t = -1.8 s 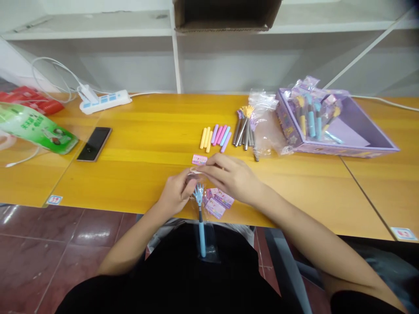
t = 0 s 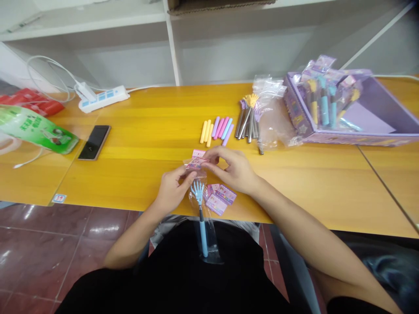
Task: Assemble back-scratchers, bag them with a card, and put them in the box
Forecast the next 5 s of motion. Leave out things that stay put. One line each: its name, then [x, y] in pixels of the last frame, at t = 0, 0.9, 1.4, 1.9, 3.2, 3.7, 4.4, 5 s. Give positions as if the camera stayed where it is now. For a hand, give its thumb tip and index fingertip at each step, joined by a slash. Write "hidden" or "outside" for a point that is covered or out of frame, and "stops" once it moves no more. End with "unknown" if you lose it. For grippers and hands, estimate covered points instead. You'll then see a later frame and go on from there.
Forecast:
bagged blue back-scratcher: [202, 220] [203, 219] [204, 219] [205, 219] [206, 220] [204, 216] [289, 79] [327, 87]
pink label card: [196, 165] [199, 167] [200, 168] [201, 171] [201, 171] [197, 169] [278, 14] hidden
left hand: [196, 173]/[200, 170] [197, 174]/[193, 155] [199, 176]/[202, 162] [202, 178]/[204, 166] [203, 180]/[206, 176] [205, 192]/[198, 172] [175, 168]/[170, 169] [184, 173]/[177, 176]
right hand: [203, 164]/[202, 162] [206, 157]/[206, 162] [208, 156]/[207, 161] [208, 156]/[207, 160] [203, 174]/[204, 174] [206, 197]/[211, 197] [282, 101]/[287, 89] [321, 94]/[333, 84]

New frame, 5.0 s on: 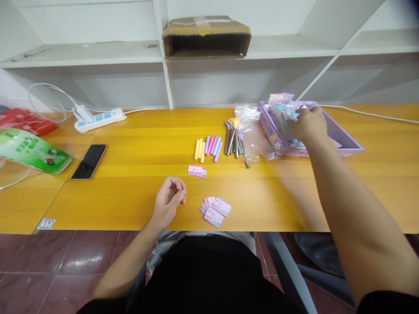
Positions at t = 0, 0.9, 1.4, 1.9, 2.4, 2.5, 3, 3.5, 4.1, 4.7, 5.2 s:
bagged blue back-scratcher: [291, 115] [292, 128] hidden hidden hidden hidden hidden hidden hidden hidden hidden
yellow handle grip: [197, 149] [197, 149] [197, 147] [198, 148] [193, 142] [193, 142] [204, 200] [207, 203] [208, 204] [210, 208] [209, 208]
telescopic rod with yellow claw: hidden [235, 133] [235, 133] [237, 134] [259, 116] [261, 114] [271, 214] stops
left hand: [185, 188]/[179, 191] [196, 152]/[191, 157] [195, 154]/[192, 156] [195, 154]/[192, 156] [188, 147]/[186, 152] [184, 147]/[182, 152] [191, 202]/[189, 201] [192, 203]/[197, 200] [193, 205]/[198, 203] [196, 209]/[200, 206] [197, 210]/[200, 207]
right hand: [288, 120]/[295, 113] [228, 144]/[236, 147] [231, 142]/[238, 146] [231, 143]/[240, 145] [251, 130]/[248, 136] [254, 127]/[252, 135] [249, 199]/[240, 203] [253, 200]/[246, 209] stops

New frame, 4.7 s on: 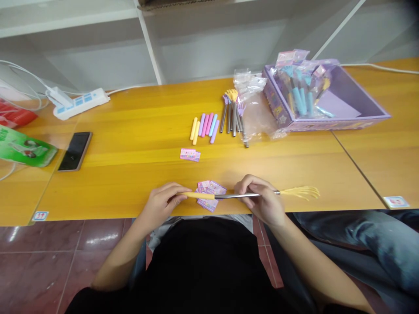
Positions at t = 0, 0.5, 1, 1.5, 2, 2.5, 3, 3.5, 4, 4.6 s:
yellow handle grip: [198, 195] [197, 195] [199, 197] [198, 200] [197, 196] [194, 198] [193, 197] [194, 196] [186, 189] [185, 193]
telescopic rod with yellow claw: [265, 194] [267, 195] [261, 195] [248, 199] [242, 185] [230, 189] [227, 190] [229, 186] [220, 185] [218, 190]
left hand: [186, 195]/[191, 192] [187, 197]/[191, 193] [189, 200]/[193, 196] [188, 201]/[192, 198] [189, 200]/[193, 196] [189, 202]/[192, 202] [189, 202]/[192, 202] [191, 201]/[194, 199] [186, 193]/[186, 187] [178, 197]/[198, 187]
right hand: [247, 184]/[242, 194] [247, 185]/[242, 195] [237, 185]/[232, 195] [217, 186]/[208, 195] [248, 168]/[223, 177] [231, 172]/[213, 188] [228, 175]/[212, 190] [229, 171]/[213, 184] [226, 185]/[221, 184] [229, 190]/[225, 191]

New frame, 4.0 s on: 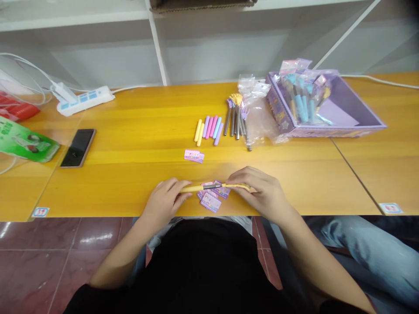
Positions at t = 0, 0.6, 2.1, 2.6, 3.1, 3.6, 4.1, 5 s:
yellow handle grip: [190, 188] [189, 192] [133, 189] [132, 190] [161, 188] [188, 192] [188, 192] [140, 191]
telescopic rod with yellow claw: [226, 186] [222, 191] [244, 180] [235, 180] [222, 179] [210, 191] [209, 191] [234, 186]
left hand: [190, 193]/[190, 186] [182, 197]/[202, 187] [132, 193]/[136, 187] [125, 192]/[127, 196] [150, 188]/[151, 193] [179, 192]/[180, 195] [181, 191]/[184, 195] [132, 190]/[131, 198]
right hand: [231, 186]/[226, 185] [233, 191]/[229, 192] [338, 177]/[341, 179] [324, 174]/[331, 181] [279, 175]/[283, 183] [228, 192]/[232, 200] [227, 192]/[231, 200] [320, 185]/[322, 189]

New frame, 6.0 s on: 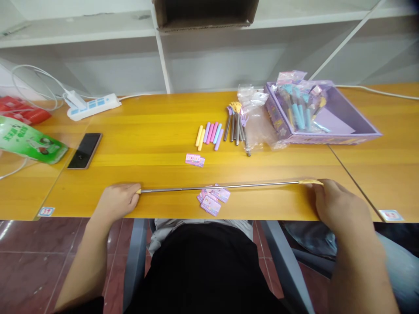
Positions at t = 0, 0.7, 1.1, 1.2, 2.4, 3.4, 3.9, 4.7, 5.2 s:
yellow handle grip: [138, 191] [177, 190] [191, 193] [191, 195] [175, 193] [135, 188] [135, 189] [152, 192] [172, 197]
telescopic rod with yellow claw: [230, 186] [213, 185] [210, 192] [211, 193] [215, 191] [235, 187] [232, 187] [220, 187] [211, 191]
left hand: [136, 190]/[135, 197] [174, 190]/[174, 195] [185, 194]/[185, 198] [184, 194]/[185, 198] [171, 193]/[169, 199] [133, 189]/[128, 198] [133, 189]/[129, 197] [149, 190]/[147, 198] [169, 196]/[167, 203]
right hand: [311, 185]/[311, 189] [246, 182]/[251, 190] [225, 192]/[231, 199] [225, 192]/[231, 199] [248, 192]/[252, 199] [322, 191]/[323, 194] [320, 190]/[319, 193] [282, 186]/[282, 188] [246, 187]/[249, 195]

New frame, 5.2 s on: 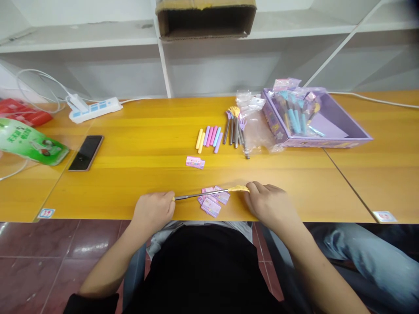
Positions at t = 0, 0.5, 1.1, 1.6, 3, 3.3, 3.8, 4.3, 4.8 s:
yellow handle grip: [173, 199] [190, 190] [174, 152] [181, 156] [197, 179] [218, 154] [222, 161] stops
telescopic rod with yellow claw: [211, 193] [212, 182] [171, 126] [188, 132] [206, 145] [237, 121] [197, 152] stops
clear plastic bag: hidden [256, 124] [256, 124] [255, 124] [198, 134] [177, 124] [140, 124] [136, 122] [137, 121]
left hand: [169, 198]/[168, 205] [183, 195]/[187, 198] [178, 147]/[178, 146] [183, 151]/[191, 152] [207, 176]/[205, 178] [200, 162]/[198, 165] [168, 134]/[169, 142] [170, 135]/[169, 140] [174, 138]/[174, 143]
right hand: [245, 190]/[248, 197] [234, 177]/[239, 183] [250, 142]/[263, 134] [252, 141]/[258, 130] [201, 163]/[202, 162] [227, 139]/[221, 142] [212, 161]/[207, 163] [213, 160]/[211, 165] [211, 161]/[209, 166]

